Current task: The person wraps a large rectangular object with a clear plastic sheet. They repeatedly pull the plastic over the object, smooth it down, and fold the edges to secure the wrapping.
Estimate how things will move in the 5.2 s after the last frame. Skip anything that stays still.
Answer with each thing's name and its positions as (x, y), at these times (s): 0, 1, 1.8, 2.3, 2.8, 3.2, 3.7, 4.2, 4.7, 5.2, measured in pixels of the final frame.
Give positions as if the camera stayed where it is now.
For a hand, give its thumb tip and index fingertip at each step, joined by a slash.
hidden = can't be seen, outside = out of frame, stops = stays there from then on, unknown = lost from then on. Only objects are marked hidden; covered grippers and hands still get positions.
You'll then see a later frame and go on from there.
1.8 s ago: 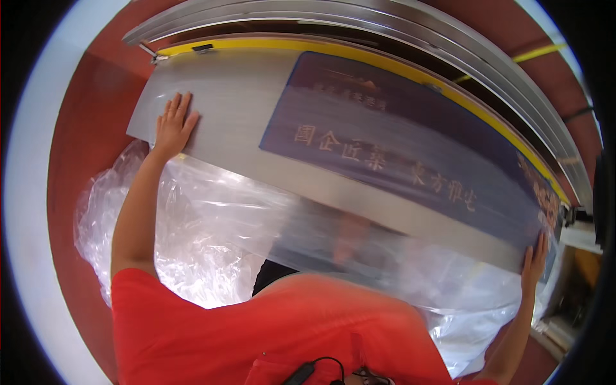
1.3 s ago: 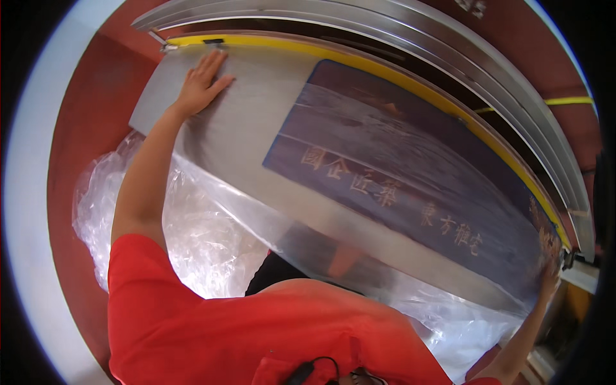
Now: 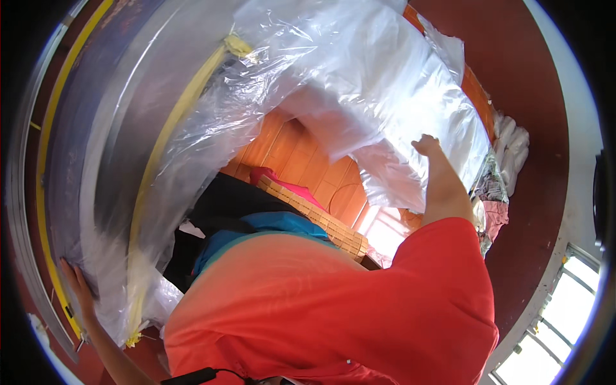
clear plastic sheet with yellow strip: (178, 144) (138, 185) (118, 294) (109, 281) (107, 279) (111, 258) (121, 184) (130, 190) (124, 189) (117, 170)
left hand: (74, 269)/(63, 259) (190, 230)/(195, 152) (110, 351)/(112, 353) (94, 317)/(88, 317) (82, 316)/(89, 318) (100, 334)/(101, 336) (103, 339)/(105, 342) (110, 363)/(109, 358) (104, 354)/(107, 354) (75, 311)/(83, 312)
right hand: (413, 141)/(422, 135) (78, 99)/(79, 99) (55, 167)/(58, 154) (63, 149)/(68, 138) (66, 146)/(70, 137) (128, 118)/(131, 117) (105, 31)/(98, 7) (114, 37)/(114, 27) (109, 20)/(118, 17) outside

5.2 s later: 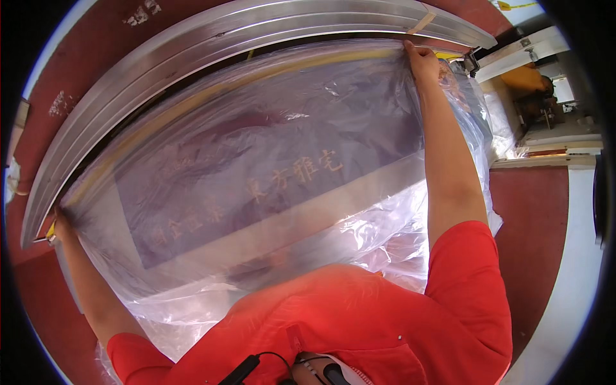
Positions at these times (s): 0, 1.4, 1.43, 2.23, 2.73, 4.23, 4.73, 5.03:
clear plastic sheet with yellow strip: (274, 173) (325, 199) (330, 200) (348, 176) (292, 210) (217, 287) (245, 289) (309, 243)
left hand: (56, 207)/(61, 213) (343, 74)/(330, 82) (354, 74)/(344, 85) (63, 228)/(62, 230) (69, 252)/(69, 253) (68, 241)/(67, 240) (68, 242)/(66, 243) (66, 243)/(64, 245)
right hand: (408, 42)/(412, 53) (360, 77)/(354, 75) (357, 78)/(352, 76) (561, 93)/(569, 91) (433, 91)/(437, 78) (327, 286)/(314, 275) (495, 211)/(486, 187) unknown

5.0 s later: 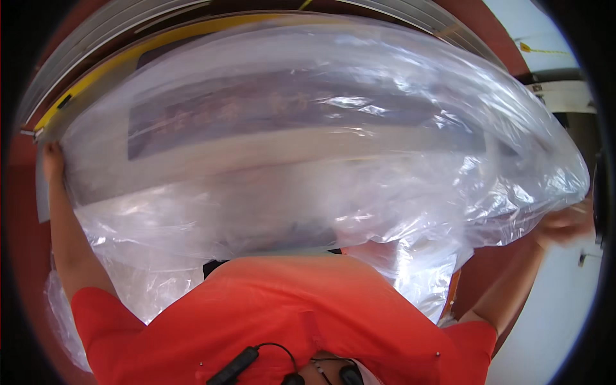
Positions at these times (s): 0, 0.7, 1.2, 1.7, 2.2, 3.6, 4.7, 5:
clear plastic sheet with yellow strip: (318, 149) (297, 158) (297, 169) (300, 167) (275, 124) (303, 138) (335, 123) (290, 157)
left hand: (55, 141)/(52, 144) (55, 159)/(55, 163) (53, 174)/(53, 176) (23, 195)/(28, 190) (55, 114)/(50, 115) (245, 27)/(232, 35) (62, 117)/(61, 120) (57, 146)/(54, 146)
right hand: (570, 183)/(588, 176) (480, 137)/(489, 140) (420, 119)/(432, 100) (435, 90)/(441, 90) (432, 46)/(435, 56) (385, 52)/(381, 54) (574, 132)/(580, 128) (458, 113)/(465, 101)

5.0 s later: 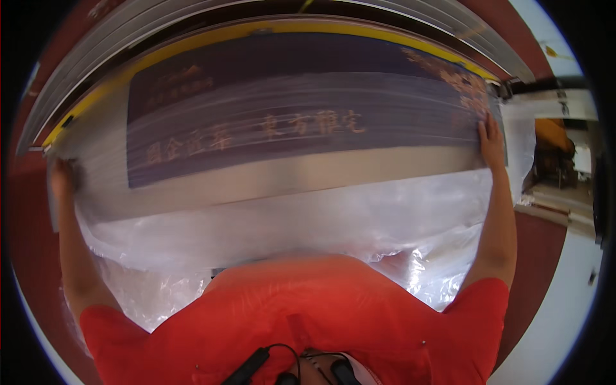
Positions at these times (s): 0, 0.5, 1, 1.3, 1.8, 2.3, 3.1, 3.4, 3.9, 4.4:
clear plastic sheet with yellow strip: (294, 178) (224, 189) (174, 210) (244, 193) (300, 182) (306, 169) (290, 132) (290, 132) (288, 141) (277, 174)
left hand: (65, 161)/(63, 160) (68, 157)/(67, 161) (72, 154)/(71, 156) (69, 149)/(67, 151) (66, 153)/(66, 155) (63, 167)/(64, 171) (60, 122)/(58, 132) (62, 126)/(62, 132) (64, 122)/(69, 122) (43, 197)/(39, 193)
right hand: (476, 123)/(483, 109) (254, 89)/(250, 81) (139, 251)/(156, 256) (505, 160)/(488, 148) (468, 197)/(477, 198) (445, 81)/(453, 82) (458, 49)/(459, 59) (459, 54)/(457, 64) (469, 55)/(466, 61) (321, 153)/(334, 100)

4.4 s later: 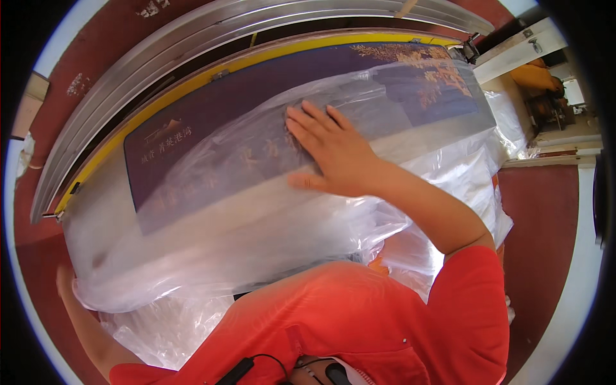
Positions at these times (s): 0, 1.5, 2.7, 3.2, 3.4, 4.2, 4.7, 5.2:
clear plastic sheet with yellow strip: (274, 197) (306, 198) (281, 200) (206, 236) (200, 250) (161, 275) (221, 254) (268, 199)
left hand: (64, 260)/(60, 257) (77, 322)/(74, 320) (75, 235)/(70, 233) (77, 237)/(72, 234) (74, 232)/(75, 235) (73, 233)/(77, 233) (77, 228)/(76, 232) (75, 244)/(76, 251)
right hand: (299, 170)/(298, 119) (310, 149)/(300, 132) (440, 101)/(441, 81) (368, 82)/(360, 57) (309, 57)/(303, 37) (235, 309)/(218, 287) (588, 141)/(585, 133) (449, 105)/(460, 89)

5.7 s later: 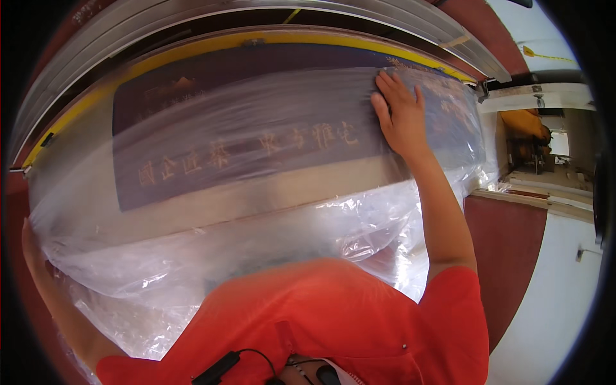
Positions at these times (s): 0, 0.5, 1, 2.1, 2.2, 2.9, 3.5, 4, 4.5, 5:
clear plastic sheet with yellow strip: (265, 188) (252, 176) (255, 146) (248, 181) (267, 178) (245, 202) (231, 217) (238, 154) (233, 158) (223, 161)
left hand: (24, 224)/(30, 217) (21, 241)/(22, 234) (47, 115)/(50, 122) (39, 155)/(37, 150) (186, 51)/(184, 47) (65, 204)/(63, 216) (41, 233)/(45, 228) (61, 104)/(63, 113) (57, 114)/(66, 119) (49, 113)/(54, 113)
right hand: (376, 101)/(385, 82) (409, 72)/(402, 77) (422, 52)/(424, 63) (346, 71)/(344, 75) (352, 70)/(350, 76) (344, 130)/(372, 89) (376, 86)/(388, 89) (384, 35)/(388, 46) (402, 50)/(387, 48) (383, 37)/(375, 44)

